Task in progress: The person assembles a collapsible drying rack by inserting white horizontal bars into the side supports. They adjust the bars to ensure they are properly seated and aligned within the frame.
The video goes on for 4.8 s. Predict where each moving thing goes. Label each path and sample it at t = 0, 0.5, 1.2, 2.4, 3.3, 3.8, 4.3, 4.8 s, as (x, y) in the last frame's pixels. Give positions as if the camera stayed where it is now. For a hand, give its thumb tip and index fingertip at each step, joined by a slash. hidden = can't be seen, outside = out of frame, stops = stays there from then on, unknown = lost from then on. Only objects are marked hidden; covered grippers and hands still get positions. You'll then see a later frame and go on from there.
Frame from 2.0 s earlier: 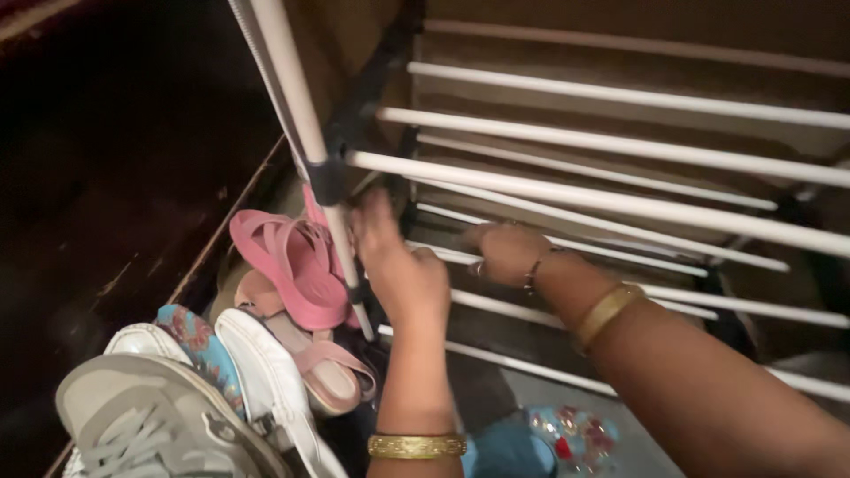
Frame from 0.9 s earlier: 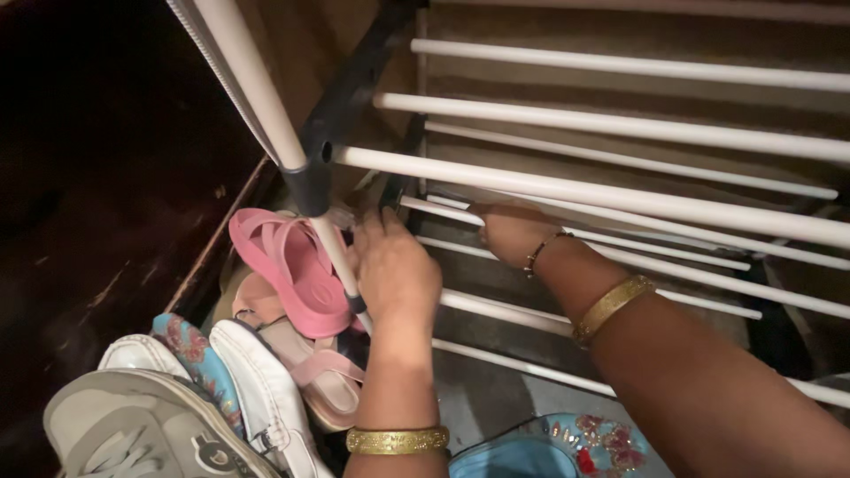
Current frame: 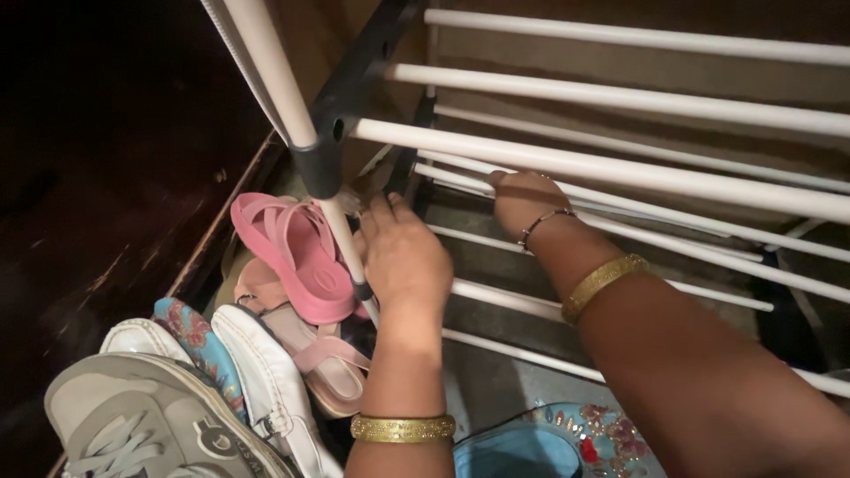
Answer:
white rack bar: (640, 234) (636, 234) (635, 249) (649, 267) (661, 265) (659, 265) (639, 270) (629, 259)
left hand: (413, 235)/(389, 193) (414, 234)/(389, 194) (416, 257)/(417, 226) (382, 252)/(364, 253) (390, 250)/(367, 238) (384, 246)/(368, 229) (406, 244)/(385, 223) (400, 238)/(379, 219)
right hand: (505, 191)/(492, 187) (507, 189)/(493, 184) (487, 228)/(481, 211) (501, 247)/(500, 249) (512, 230)/(510, 233) (484, 253)/(492, 240) (416, 229)/(416, 219) (426, 213)/(438, 216)

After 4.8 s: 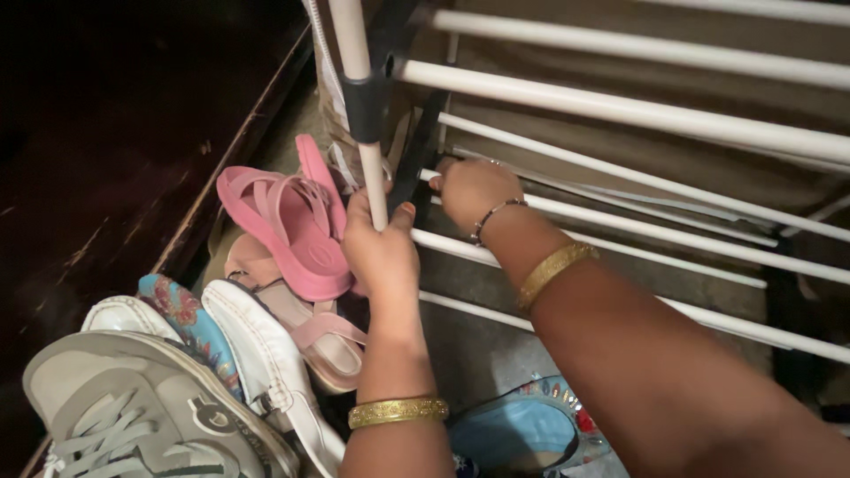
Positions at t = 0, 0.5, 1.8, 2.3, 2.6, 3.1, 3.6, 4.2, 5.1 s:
white rack bar: (640, 227) (635, 211) (647, 212) (638, 207) (635, 216) (626, 221) (639, 197) (630, 204) (628, 219)
left hand: (406, 207)/(384, 188) (407, 206)/(394, 196) stops
right hand: (432, 183)/(444, 186) (450, 154)/(458, 159) (451, 144)/(458, 148) (466, 135)/(473, 140) (457, 153)/(465, 156) (444, 173)/(461, 177) (463, 130)/(471, 136) (471, 145)/(468, 146) (441, 163)/(458, 167)

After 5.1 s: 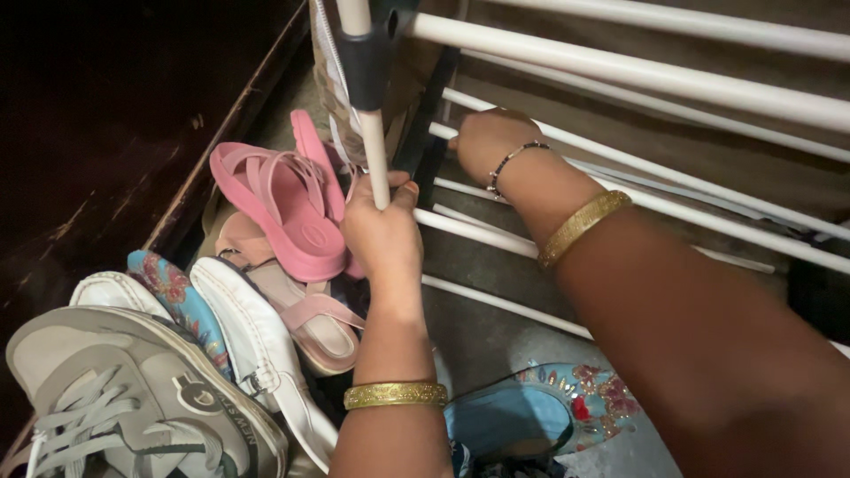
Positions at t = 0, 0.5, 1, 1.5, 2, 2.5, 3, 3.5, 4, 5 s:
white rack bar: (651, 202) (644, 206) (646, 210) (645, 210) (645, 211) (642, 209) (642, 213) (647, 208) (647, 221) (654, 193)
left hand: (409, 184)/(400, 178) (409, 184)/(398, 178) (410, 184)/(400, 176) (410, 183)/(399, 176) (407, 184)/(397, 177) (406, 185)/(396, 177) (413, 188)/(392, 163) stops
right hand: (449, 141)/(467, 146) (445, 151)/(459, 152) (444, 155)/(462, 158) (445, 157)/(462, 160) (443, 159)/(464, 162) (442, 161)/(462, 162) (443, 167)/(471, 170) (444, 153)/(455, 151) (447, 169)/(452, 164) (464, 122)/(470, 126)

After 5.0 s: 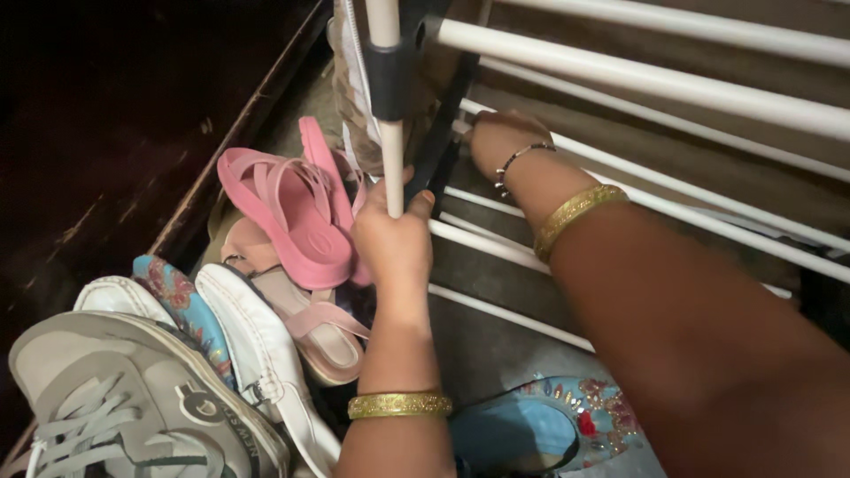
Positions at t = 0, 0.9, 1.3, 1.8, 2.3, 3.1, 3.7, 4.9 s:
white rack bar: (661, 206) (658, 211) (656, 213) (655, 220) (656, 218) (649, 219) (648, 220) (697, 233)
right hand: (472, 132)/(477, 136) (460, 147)/(479, 156) (457, 149)/(474, 155) (454, 157)/(469, 160) (454, 156)/(470, 162) (452, 164)/(475, 168) (450, 163)/(472, 168) (459, 152)/(470, 164)

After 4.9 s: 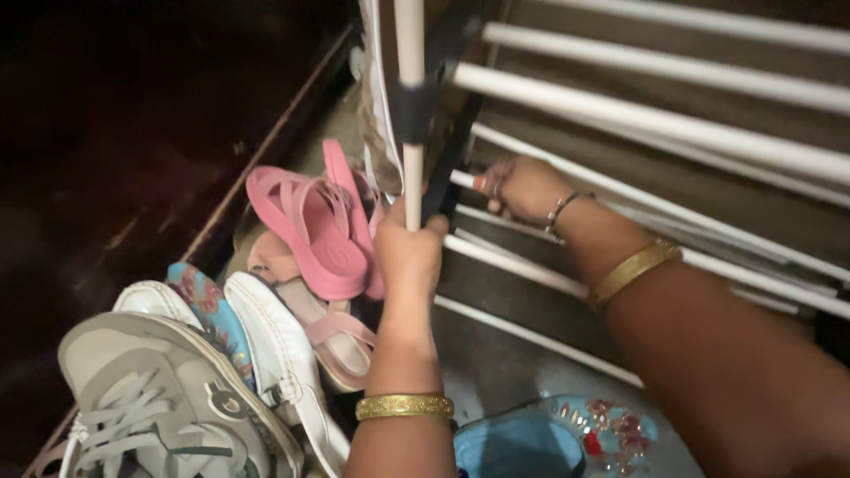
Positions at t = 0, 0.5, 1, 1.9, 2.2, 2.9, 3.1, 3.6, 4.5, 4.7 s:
white rack bar: (685, 256) (710, 256) (694, 256) stops
white rack bar: (664, 206) (664, 206) (664, 206) (664, 206) (664, 206) (664, 206) (664, 206) (601, 202) (632, 195) (632, 194)
left hand: (441, 218)/(421, 186) (460, 271)/(373, 232) outside outside outside outside outside (832, 266)/(809, 236) outside outside
right hand: (471, 180)/(479, 190) (658, 264)/(655, 229) outside outside outside outside outside outside outside outside

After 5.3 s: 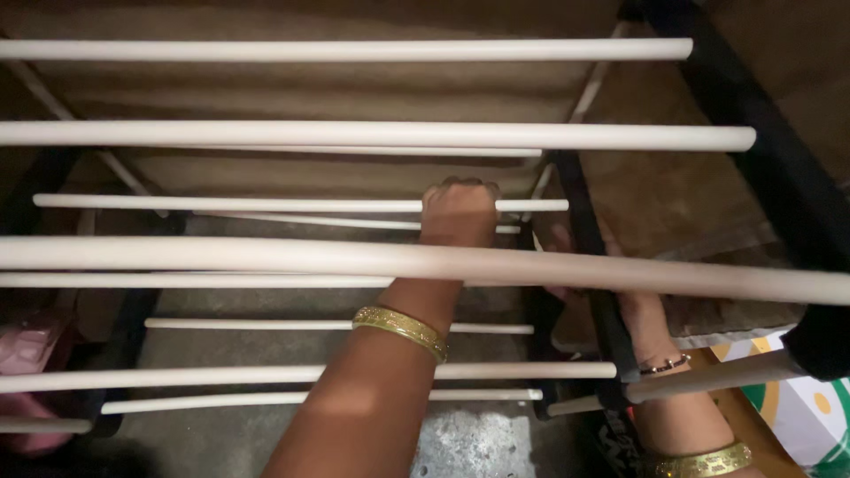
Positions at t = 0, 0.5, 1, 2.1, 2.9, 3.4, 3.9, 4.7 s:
left hand: (497, 213)/(491, 209) (509, 211)/(499, 207) (514, 203)/(499, 205) (506, 214)/(503, 216) (552, 226)/(562, 208) (544, 230)/(541, 225) (568, 196)/(544, 200) (540, 193)/(533, 199)
right hand: (598, 248)/(584, 222) (583, 226)/(574, 192) (583, 250)/(581, 192) (571, 208)/(562, 208) (572, 229)/(574, 202) (573, 203)/(568, 208) (561, 222)/(554, 198) (575, 197)/(576, 205)

